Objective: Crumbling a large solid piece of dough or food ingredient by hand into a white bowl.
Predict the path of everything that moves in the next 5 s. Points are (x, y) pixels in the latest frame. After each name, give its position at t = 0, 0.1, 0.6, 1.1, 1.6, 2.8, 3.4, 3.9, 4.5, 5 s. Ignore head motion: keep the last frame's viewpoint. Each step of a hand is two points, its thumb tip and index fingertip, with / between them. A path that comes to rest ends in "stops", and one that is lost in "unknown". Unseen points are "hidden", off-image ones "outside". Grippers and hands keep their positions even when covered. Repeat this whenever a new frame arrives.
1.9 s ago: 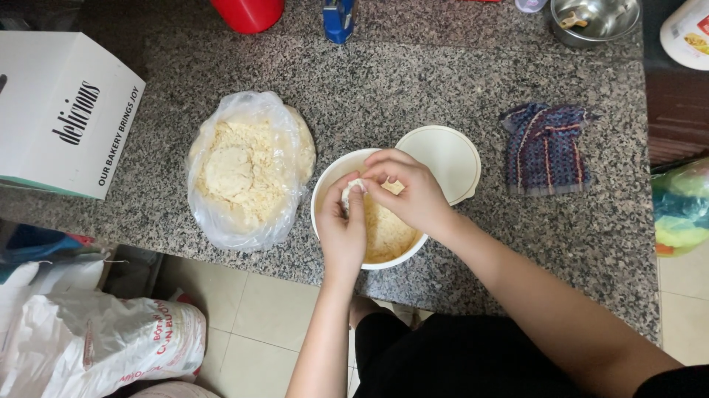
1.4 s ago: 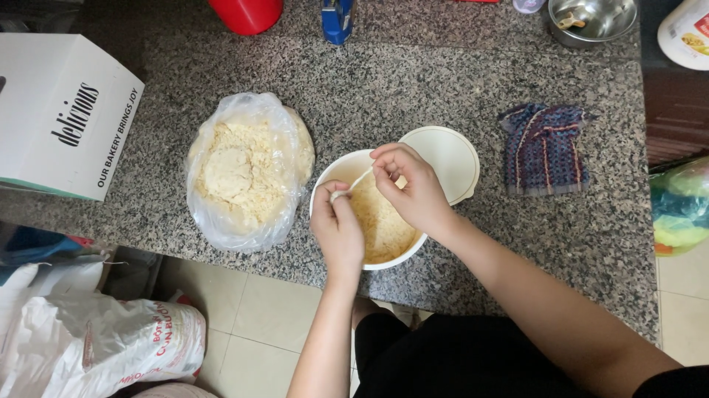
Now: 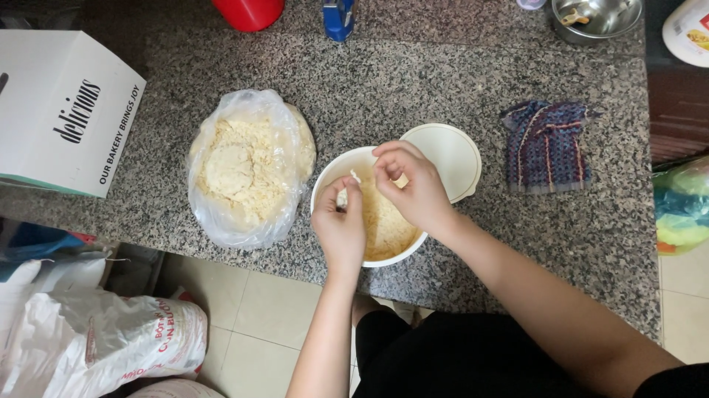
right hand: (380, 174)/(376, 170) (382, 167)/(378, 165) (386, 167)/(383, 163) (370, 178)/(371, 174) (370, 182)/(369, 176) (368, 187)/(364, 181) (368, 180)/(363, 178) stops

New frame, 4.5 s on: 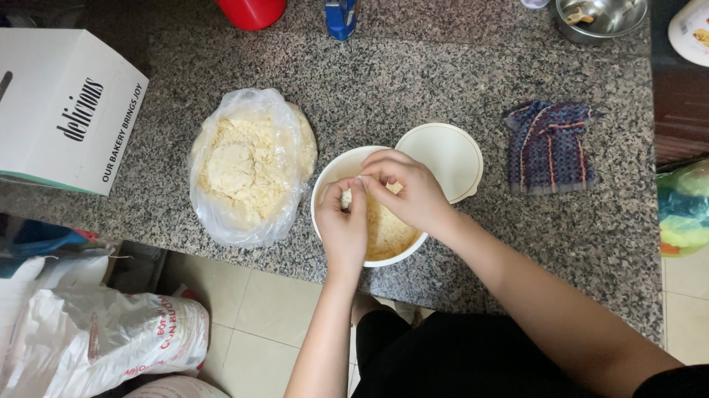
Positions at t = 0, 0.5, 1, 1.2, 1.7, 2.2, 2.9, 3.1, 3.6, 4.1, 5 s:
left hand: (358, 185)/(362, 186) (346, 181)/(364, 189) (352, 197)/(350, 173) (353, 192)/(350, 173) (352, 189)/(351, 175) (350, 187)/(351, 174) (357, 186)/(362, 182) stops
right hand: (368, 181)/(362, 174) (369, 182)/(364, 174) (367, 192)/(364, 183) (374, 178)/(372, 173) (367, 186)/(364, 170) (380, 169)/(376, 165) (370, 180)/(366, 175) (380, 171)/(376, 166) (376, 175)/(374, 171) (369, 181)/(365, 177) (373, 174)/(372, 172)

